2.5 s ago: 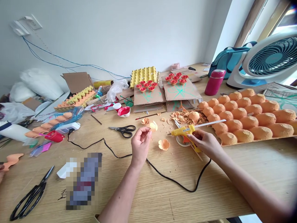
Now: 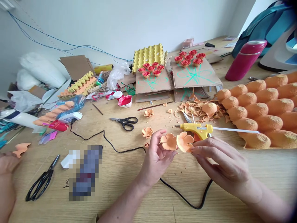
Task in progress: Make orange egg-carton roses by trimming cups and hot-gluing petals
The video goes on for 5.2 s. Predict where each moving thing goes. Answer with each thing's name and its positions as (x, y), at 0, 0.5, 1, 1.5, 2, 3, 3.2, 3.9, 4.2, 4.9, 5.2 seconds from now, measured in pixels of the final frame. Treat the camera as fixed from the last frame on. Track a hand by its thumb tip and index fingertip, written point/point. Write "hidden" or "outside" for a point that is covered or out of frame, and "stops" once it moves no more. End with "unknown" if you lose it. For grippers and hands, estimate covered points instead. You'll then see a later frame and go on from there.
orange egg-carton petal cup: (185, 142) (178, 147) (178, 147) (178, 147) (178, 147) (178, 148) (178, 148) (178, 148) (180, 150) (181, 155) (180, 155)
orange egg-carton petal cup: (168, 142) (170, 147) (170, 147) (170, 147) (174, 149) (176, 150) (176, 150) (176, 150) (179, 151) (180, 156) (180, 157)
left hand: (177, 151)/(167, 134) (183, 157)/(176, 137) (184, 158)/(175, 137) (182, 157)/(176, 138) (182, 158)/(177, 137) (183, 158)/(178, 138) (183, 159)/(178, 138) (183, 159)/(179, 139) (185, 160)/(181, 141) (183, 160)/(186, 143) (180, 153)/(185, 145)
right hand: (198, 153)/(191, 154) (193, 157)/(185, 158) (190, 157)/(184, 159) (192, 156)/(184, 157) (192, 157)/(184, 158) (193, 156)/(185, 157) (193, 156)/(184, 156) (190, 155)/(184, 156) (192, 146)/(189, 144) (188, 149)/(187, 150) (186, 150)/(185, 153)

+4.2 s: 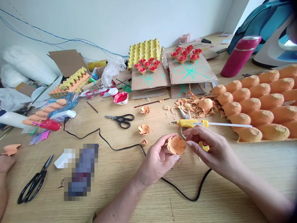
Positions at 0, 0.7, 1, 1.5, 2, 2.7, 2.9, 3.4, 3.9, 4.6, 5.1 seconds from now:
orange egg-carton petal cup: (177, 146) (177, 150) (176, 151) (175, 154) (176, 156) (175, 155) (175, 154) (175, 155) stops
orange egg-carton petal cup: (175, 147) (177, 152) (176, 152) (175, 155) (176, 158) (175, 157) (175, 156) (175, 157) stops
left hand: (181, 155)/(178, 137) (180, 156)/(183, 139) (177, 149)/(181, 141) (173, 150)/(181, 145) (178, 153)/(182, 147) (172, 156)/(181, 156) (175, 153)/(182, 150) (174, 155)/(184, 154) (172, 157)/(182, 159) (175, 155)/(184, 154) (175, 155)/(183, 158)
right hand: (189, 141)/(186, 140) (184, 145)/(183, 146) (183, 146)/(182, 149) (181, 148)/(181, 152) (181, 153)/(180, 156) (179, 155)/(176, 157) (181, 153)/(178, 155) (180, 155)/(176, 156) (179, 157)/(176, 159) (181, 155)/(179, 159) (180, 155)/(177, 157)

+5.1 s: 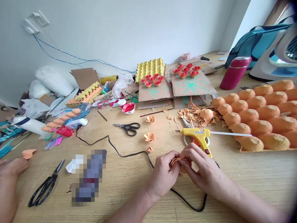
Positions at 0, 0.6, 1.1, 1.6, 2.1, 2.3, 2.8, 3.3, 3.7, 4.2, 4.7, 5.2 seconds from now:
yellow hot glue gun: (197, 134) (197, 134) (197, 134) (197, 134) (197, 134) (197, 134) (197, 134) (197, 134) (196, 134) (196, 134) (188, 132) (185, 133)
orange egg-carton petal cup: (180, 163) (181, 162) (182, 162) (181, 161) (181, 161) (183, 159) (182, 155) (172, 147) (172, 148) (172, 147) (171, 147) (169, 148)
orange egg-carton petal cup: (180, 165) (181, 163) (182, 164) (181, 163) (181, 163) (183, 161) (182, 157) (172, 149) (172, 150) (172, 149) (171, 149) (169, 150)
left hand: (180, 162)/(187, 165) (176, 163)/(186, 166) (178, 162)/(186, 164) (177, 161)/(187, 161) (176, 160)/(185, 160) (180, 161)/(184, 148) (182, 162)/(182, 145) (172, 153)/(171, 139) (173, 155)/(172, 142) (173, 154)/(172, 141) (174, 153)/(172, 142) (193, 171)/(195, 165)
right hand: (184, 161)/(181, 163) (182, 160)/(179, 162) (182, 160)/(179, 163) (182, 160)/(179, 162) (183, 159)/(181, 163) (185, 156)/(183, 158) (186, 151)/(187, 152) (198, 139)/(199, 137) (198, 142)/(204, 141) (200, 144)/(204, 141) (192, 141)/(201, 141) (189, 148)/(188, 144)

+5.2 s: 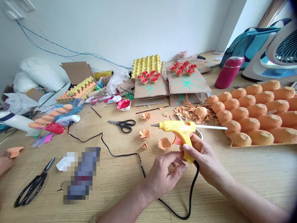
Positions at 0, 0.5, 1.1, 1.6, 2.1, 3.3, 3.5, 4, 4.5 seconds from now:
yellow hot glue gun: (180, 129) (180, 140) (187, 135) (195, 129) (186, 140) (183, 145) stops
small orange rolled rosebud: (145, 146) (145, 146) (145, 146) (148, 142) (151, 136) (151, 135) stops
left hand: (186, 166)/(188, 161) (192, 172)/(191, 172) (172, 161)/(176, 160) (147, 147)/(153, 148) (153, 138)/(152, 134) (151, 137)/(151, 133) (151, 137)/(150, 132) (150, 136)/(149, 132) (149, 136)/(148, 132)
right hand: (183, 144)/(182, 140) (184, 150)/(172, 146) (192, 143)/(178, 146) (202, 138)/(183, 138) (192, 146)/(176, 152) (189, 153)/(179, 162) stops

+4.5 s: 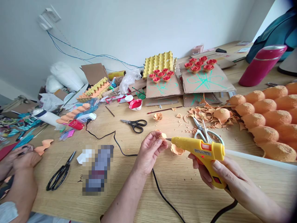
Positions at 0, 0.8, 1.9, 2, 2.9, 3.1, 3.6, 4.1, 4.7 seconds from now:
yellow hot glue gun: (202, 151) (205, 149) (205, 149) (204, 151) (205, 148) (203, 149) (213, 133) (211, 129) (206, 133)
small orange rolled rosebud: (163, 136) (164, 138) (165, 140) (164, 140) (164, 140) (163, 138) (164, 138) (169, 141) (174, 146)
left hand: (163, 139)/(161, 135) (163, 139)/(162, 136) (165, 141)/(163, 136) (165, 141)/(163, 136) (164, 142)/(162, 136) (162, 140)/(161, 134) (165, 139)/(162, 135) (168, 143)/(167, 139) (172, 148)/(175, 144)
right hand: (208, 161)/(195, 168) (211, 159)/(195, 162) (211, 160)/(194, 165) (210, 161)/(194, 167) (212, 159)/(196, 164) (210, 160)/(197, 169) (218, 143)/(205, 149) (208, 138)/(223, 147) (208, 136)/(219, 143)

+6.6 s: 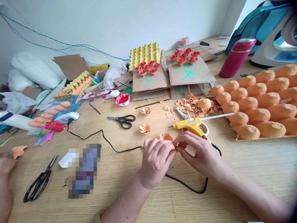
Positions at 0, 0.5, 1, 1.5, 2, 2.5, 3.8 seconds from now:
orange egg-carton petal cup: (166, 137) (166, 137) (166, 139) (173, 149) stops
orange egg-carton petal cup: (166, 138) (166, 138) (166, 141) (172, 151) stops
small orange rolled rosebud: (175, 147) (175, 147) (181, 139) (177, 146) (175, 149) stops
left hand: (174, 149)/(175, 149) (174, 148)/(173, 150) (169, 146)/(165, 131) (179, 157)/(177, 142) (179, 157)/(178, 144) stops
right hand: (180, 146)/(176, 147) (177, 151)/(174, 151) (186, 141)/(180, 140) (181, 150)/(177, 150) (177, 154)/(174, 153) stops

